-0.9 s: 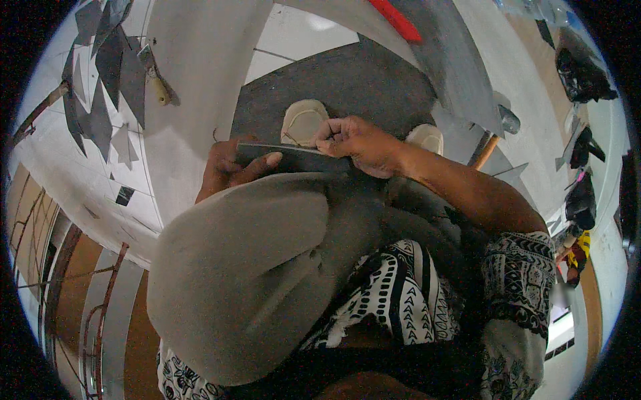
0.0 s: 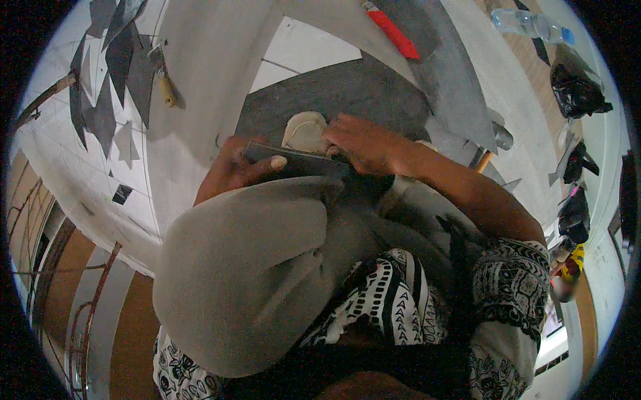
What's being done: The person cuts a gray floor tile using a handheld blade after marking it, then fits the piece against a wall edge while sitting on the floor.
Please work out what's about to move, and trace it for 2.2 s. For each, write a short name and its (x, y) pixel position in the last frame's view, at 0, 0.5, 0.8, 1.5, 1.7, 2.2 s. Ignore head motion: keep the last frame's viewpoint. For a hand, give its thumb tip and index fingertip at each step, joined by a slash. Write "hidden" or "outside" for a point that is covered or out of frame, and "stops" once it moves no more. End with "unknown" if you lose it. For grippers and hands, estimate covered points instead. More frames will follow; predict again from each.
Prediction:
gray floor tile piece: (298, 165) (308, 162) (307, 159) (228, 129) (227, 122) (247, 113)
red utility knife: (394, 33) (394, 33) (394, 33) (368, 47) (346, 89) (283, 118)
left hand: (278, 156)/(263, 147) (293, 141)/(290, 129) (289, 140)/(288, 126) (212, 66)/(235, 80) (195, 71)/(224, 85) (188, 64)/(211, 90)
right hand: (339, 155)/(330, 147) (337, 121)/(331, 113) (340, 122)/(335, 111) (348, 50)/(353, 35) (312, 102)/(311, 80) (283, 131)/(256, 105)

